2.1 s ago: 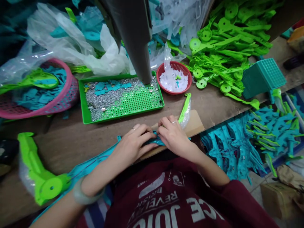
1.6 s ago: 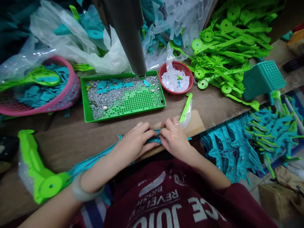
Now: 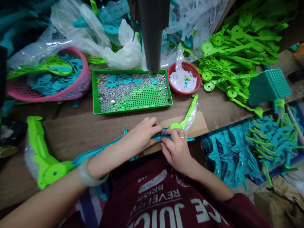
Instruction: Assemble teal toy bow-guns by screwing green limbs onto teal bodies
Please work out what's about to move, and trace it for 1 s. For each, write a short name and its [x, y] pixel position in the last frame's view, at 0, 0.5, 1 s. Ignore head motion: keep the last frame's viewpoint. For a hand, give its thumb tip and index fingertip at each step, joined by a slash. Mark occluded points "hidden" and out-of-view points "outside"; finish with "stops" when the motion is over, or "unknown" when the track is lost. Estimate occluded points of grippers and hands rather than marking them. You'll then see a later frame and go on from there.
teal bow body half with green limbs: [123, 139] [124, 139] [127, 146]
left hand: [158, 138]/[159, 136] [158, 138]/[158, 135] [139, 146]/[142, 132]
right hand: [163, 143]/[160, 141] [165, 141]/[162, 135] [165, 141]/[164, 137]

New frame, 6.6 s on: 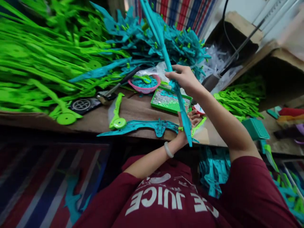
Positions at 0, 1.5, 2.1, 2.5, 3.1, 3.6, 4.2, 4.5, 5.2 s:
teal bow body half with green limbs: [157, 127] [150, 125] [145, 127] [146, 128] hidden hidden hidden hidden hidden
teal bow cover shell: [172, 76] [149, 120] [151, 123] [154, 124] [167, 124] [166, 126] [165, 127] [168, 125] [170, 126]
left hand: [193, 108]/[199, 110] [160, 134]/[160, 130] [161, 144]/[161, 134] [161, 143]/[160, 135] [174, 135]/[174, 120] [172, 134]/[171, 122] [166, 133]/[173, 126] [171, 132]/[176, 125] [175, 133]/[176, 123]
right hand: [163, 74]/[165, 75] [150, 122]/[145, 116] [149, 127]/[153, 121] [156, 122]/[156, 114] [192, 140]/[195, 139] [194, 137]/[191, 138] [194, 144]/[198, 133] [196, 142]/[200, 134] [196, 139]/[194, 139]

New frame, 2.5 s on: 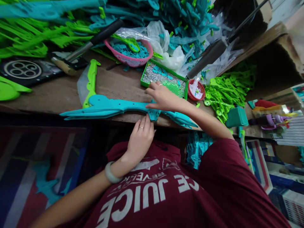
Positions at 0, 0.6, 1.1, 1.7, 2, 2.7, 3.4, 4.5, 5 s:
teal bow cover shell: [145, 108] [160, 109] [159, 110] [157, 112] [161, 110] [164, 111] [167, 111] [171, 108] [175, 107]
left hand: [153, 129]/[152, 120] [168, 121]/[169, 105] [166, 120]/[164, 106] [159, 119]/[166, 111] [164, 117]/[170, 110] [168, 119]/[170, 109] [178, 125]/[185, 116] [171, 126]/[185, 117] [171, 126]/[182, 118]
right hand: [147, 106]/[148, 96] [185, 127]/[188, 126] [187, 123]/[184, 124] [186, 130]/[192, 119] [188, 128]/[193, 121] [188, 126]/[186, 125] [200, 136]/[201, 133] [193, 123]/[190, 122] [188, 120]/[185, 118]

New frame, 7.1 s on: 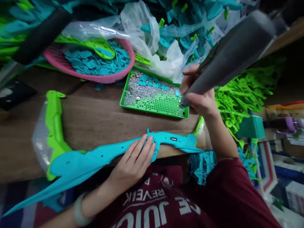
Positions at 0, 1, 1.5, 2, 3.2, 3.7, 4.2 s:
teal bow cover shell: [145, 143] [149, 140] [148, 139] [149, 142] [152, 139] stops
gray electric screwdriver: [228, 58] [208, 65] [197, 65] [215, 113] [192, 77] [233, 170] hidden
left hand: [152, 156]/[155, 144] [170, 148]/[175, 141] [148, 159]/[158, 148] [150, 162]/[158, 152] [154, 159]/[161, 148] [152, 155]/[157, 145] [151, 157]/[157, 145]
right hand: [178, 92]/[176, 70] [175, 75]/[176, 61] [165, 77]/[167, 70] [157, 122]/[157, 95] [147, 88]/[153, 77] [162, 184]/[172, 147] unknown

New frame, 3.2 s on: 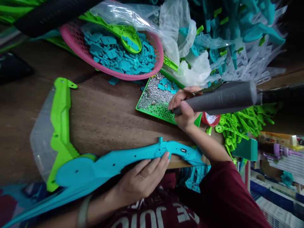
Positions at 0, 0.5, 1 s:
gray electric screwdriver: [219, 99] [260, 223] hidden
right hand: [179, 103]/[183, 91] [191, 226]/[213, 187] unknown

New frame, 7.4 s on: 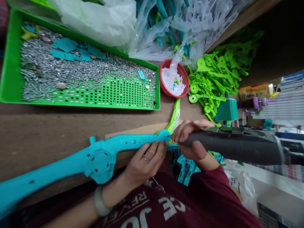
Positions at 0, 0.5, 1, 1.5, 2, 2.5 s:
gray electric screwdriver: [235, 144] [222, 156] [189, 92] [160, 38] [263, 166] [230, 165]
right hand: [192, 148]/[199, 126] [175, 159]/[177, 144] unknown

